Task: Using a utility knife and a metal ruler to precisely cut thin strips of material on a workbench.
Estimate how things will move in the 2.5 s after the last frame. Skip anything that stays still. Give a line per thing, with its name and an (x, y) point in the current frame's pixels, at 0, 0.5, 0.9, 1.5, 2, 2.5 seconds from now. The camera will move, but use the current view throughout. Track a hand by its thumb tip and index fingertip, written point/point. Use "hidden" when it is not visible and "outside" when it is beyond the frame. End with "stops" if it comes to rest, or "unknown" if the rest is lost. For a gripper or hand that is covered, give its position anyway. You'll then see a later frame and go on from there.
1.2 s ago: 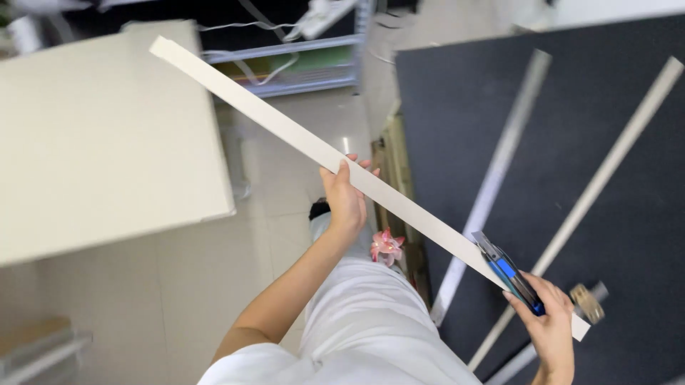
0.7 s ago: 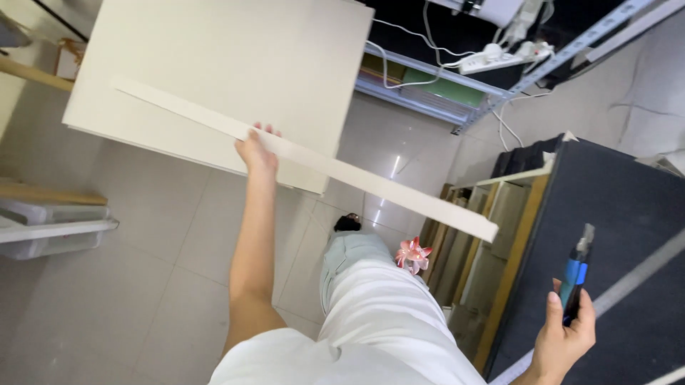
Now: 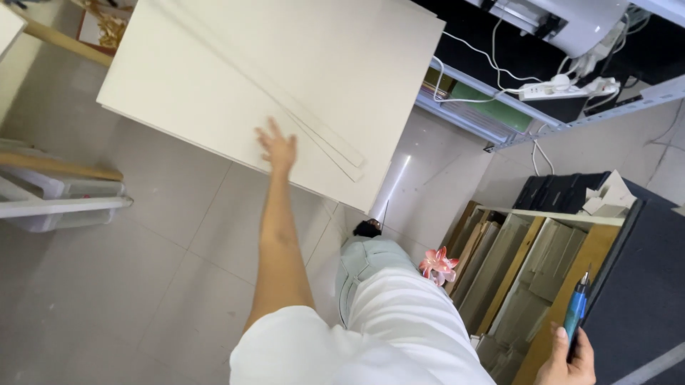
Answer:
long white cardboard strip: (255, 77) (247, 62) (249, 71) (247, 130) (231, 145) (233, 146)
blue and black utility knife: (576, 310) (559, 304) (538, 305) (520, 297) (515, 302) (512, 311)
left hand: (292, 135)/(266, 120) (337, 139)/(314, 127) (328, 143)/(314, 149) (349, 179)/(326, 185) (334, 178)/(311, 184) (333, 173)/(313, 185)
right hand: (564, 331)/(575, 328) (540, 309)/(554, 308) (527, 319)/(540, 315) (513, 317)/(526, 314) (508, 320)/(521, 318) (506, 325)/(519, 323)

